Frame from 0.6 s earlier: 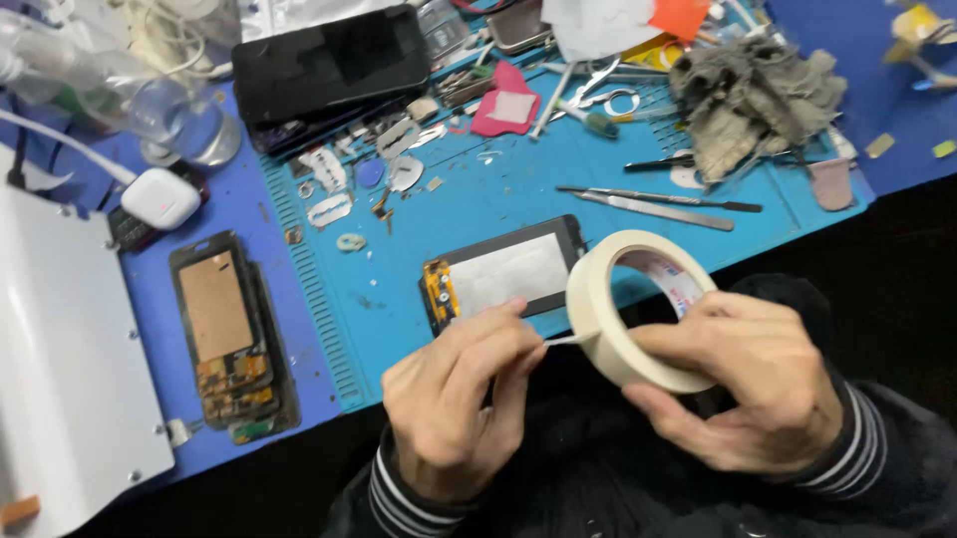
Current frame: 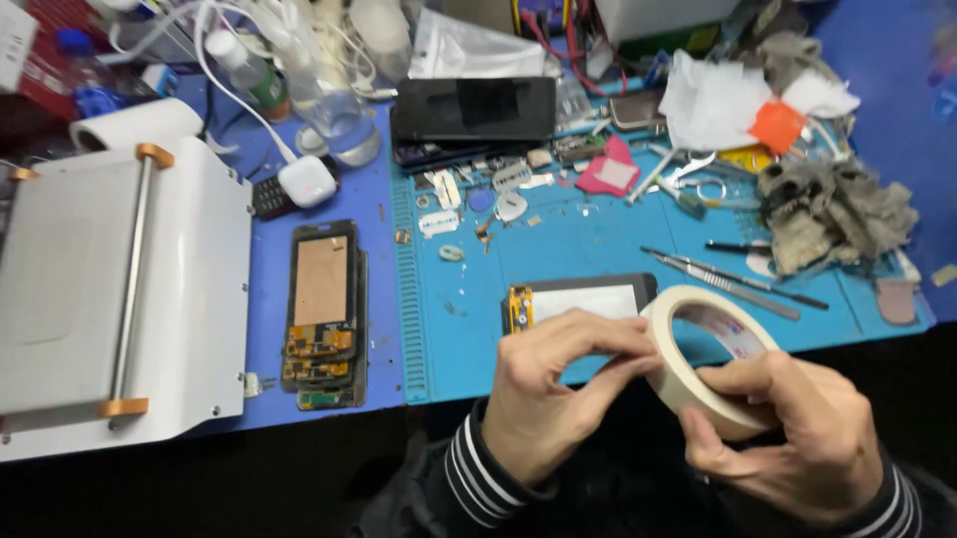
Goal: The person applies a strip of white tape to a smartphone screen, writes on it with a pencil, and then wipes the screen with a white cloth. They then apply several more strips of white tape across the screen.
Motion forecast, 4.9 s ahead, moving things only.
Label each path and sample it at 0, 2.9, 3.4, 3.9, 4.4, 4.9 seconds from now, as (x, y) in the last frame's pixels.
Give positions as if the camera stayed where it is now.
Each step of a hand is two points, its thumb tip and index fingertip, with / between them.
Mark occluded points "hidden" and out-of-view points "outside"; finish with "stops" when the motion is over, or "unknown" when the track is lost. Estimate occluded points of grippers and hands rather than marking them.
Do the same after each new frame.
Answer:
small piece of white tape: hidden hidden hidden (587, 369) (623, 324) (573, 328)
left hand: (655, 357)/(653, 353) (565, 396)/(562, 354) (610, 429)/(607, 402) (608, 425)/(568, 366) (516, 337)/(504, 315) (540, 355)/(548, 332)

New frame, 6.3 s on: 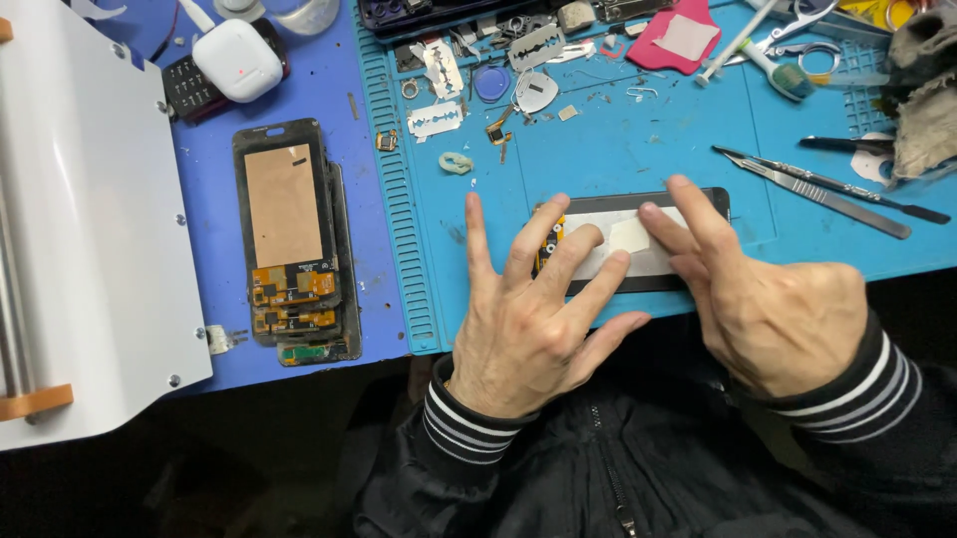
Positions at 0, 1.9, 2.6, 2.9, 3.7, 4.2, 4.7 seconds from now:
orange pencil: hidden hidden hidden outside (762, 166) (774, 186) (749, 192)
left hand: (648, 314)/(620, 258) (673, 321)/(642, 234) (667, 329)/(621, 251) (665, 335)/(606, 258) (641, 291)/(619, 237) (644, 293)/(612, 248) (609, 306)/(583, 279)

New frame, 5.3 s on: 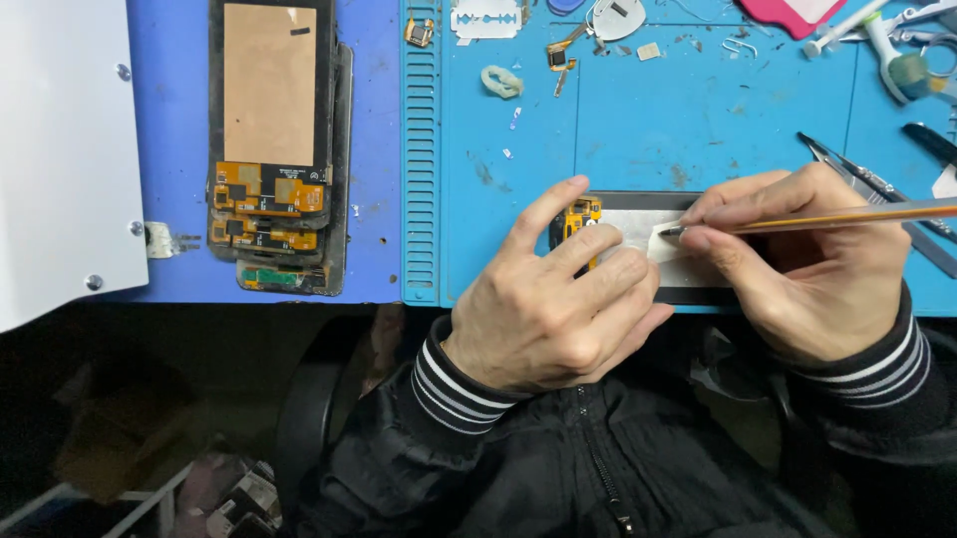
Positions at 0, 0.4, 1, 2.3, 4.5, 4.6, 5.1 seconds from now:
orange pencil: (819, 220) (819, 213) (817, 221) (821, 228) outside stops
left hand: (668, 290)/(627, 289) (674, 290)/(634, 279) (672, 293)/(634, 279) (671, 294)/(631, 282) (622, 300)/(602, 202) (632, 300)/(605, 213) (613, 224)/(607, 221)
right hand: (688, 234)/(736, 229) (692, 226)/(749, 227) (692, 237)/(746, 228) (690, 249)/(726, 237) outside outside (820, 260)/(845, 224)

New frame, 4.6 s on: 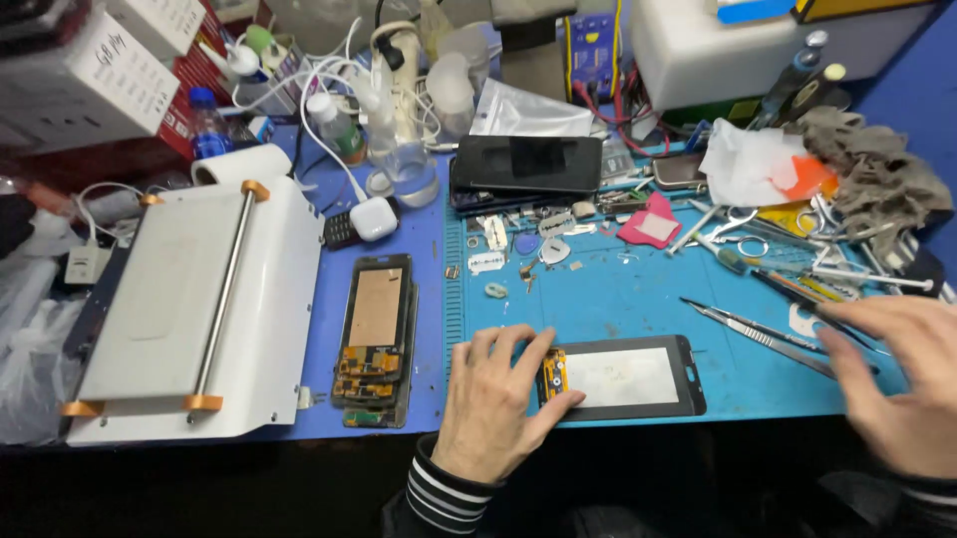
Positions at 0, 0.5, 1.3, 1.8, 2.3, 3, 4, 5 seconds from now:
black smartphone screen with silver back: (621, 378) (624, 370) (618, 371) (610, 368) (630, 365) (603, 360) (620, 359) (618, 366)
left hand: (579, 393)/(550, 337) (557, 344)/(553, 343) (542, 333)/(540, 335) (529, 332)/(532, 333) (553, 357)/(553, 351) (511, 383)/(520, 375) (588, 382)/(556, 321) (611, 403)/(522, 296)
right hand: (829, 324)/(832, 307) (688, 353)/(689, 328) (652, 342)/(658, 335) (661, 347)/(678, 313) (724, 345)/(734, 326) (730, 420)/(720, 400) (701, 395)/(703, 384) (766, 390)/(756, 387)

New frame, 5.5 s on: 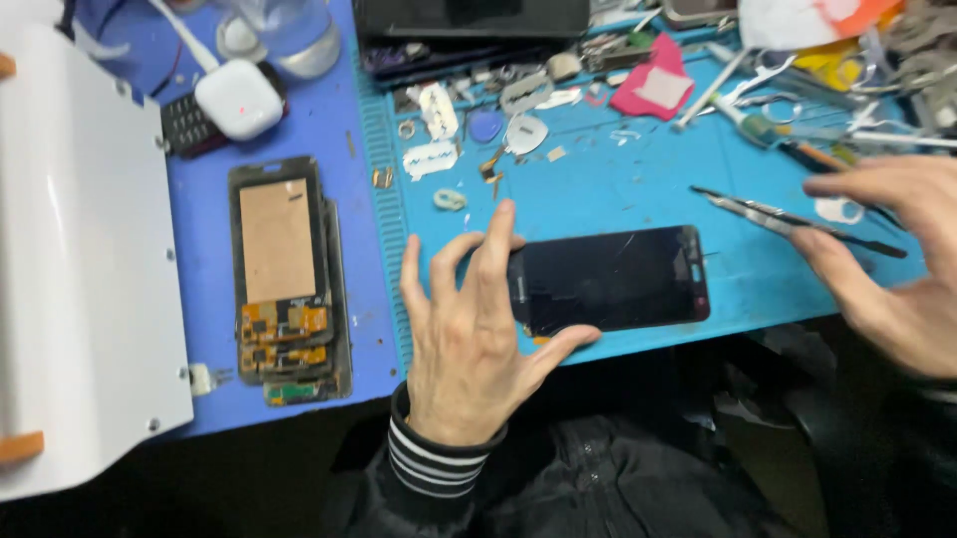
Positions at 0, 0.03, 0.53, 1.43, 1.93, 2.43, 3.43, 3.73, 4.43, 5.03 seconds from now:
white cloth: (785, 18) (785, 18) outside (445, 298) (300, 394) (301, 393) (342, 398) (529, 373) (743, 466) (687, 324)
clear plastic spray bottle: (292, 30) (292, 30) (292, 30) (292, 30) (297, 30) (496, 434) (206, 21) stops
left hand: (602, 328)/(501, 209) (600, 329)/(503, 210) (602, 298)/(527, 209) (442, 298)/(453, 277) (287, 393)/(304, 342) (262, 389)/(330, 376) (289, 399)/(298, 333) (468, 352)/(376, 264) (674, 479)/(708, 448) (584, 364)/(514, 255)
right hand: (799, 229)/(815, 178) (798, 208)/(821, 149) outside (412, 97)/outside outside (417, 420)/(457, 406) outside (552, 364)/(543, 170) (799, 495)/(738, 420) (703, 364)/(649, 320)

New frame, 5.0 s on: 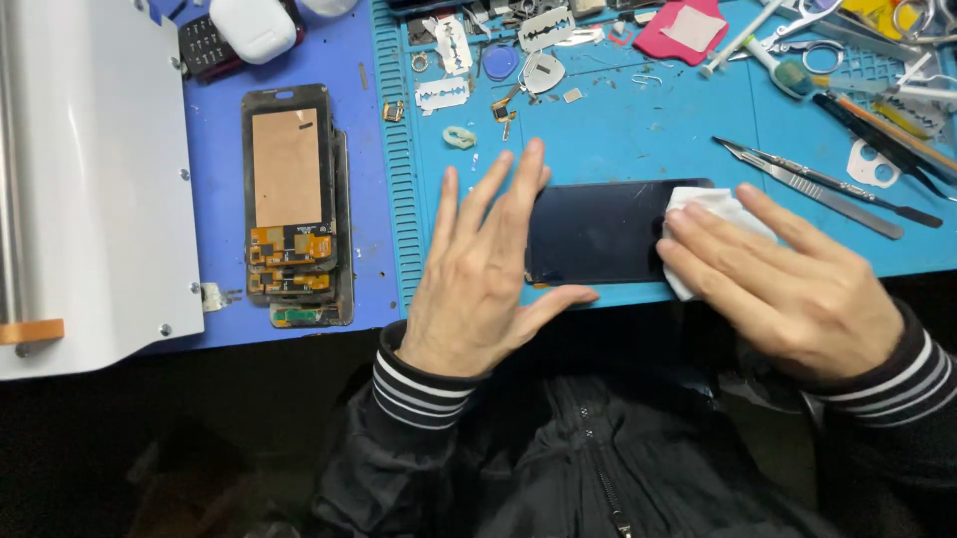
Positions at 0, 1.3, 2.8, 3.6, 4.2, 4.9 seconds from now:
white cloth: (712, 236) (562, 214) (594, 214) (638, 243) (680, 246) (586, 197)
left hand: (597, 288)/(535, 159) (427, 225)/(376, 171) (449, 212)/(440, 162) (485, 205)/(499, 186) (527, 211)/(532, 200) (525, 213)/(511, 177)
right hand: (722, 286)/(670, 242) (583, 251)/(527, 220) (617, 255)/(554, 227) (671, 267)/(616, 229) (704, 262)/(658, 223) (574, 234)/(546, 196)

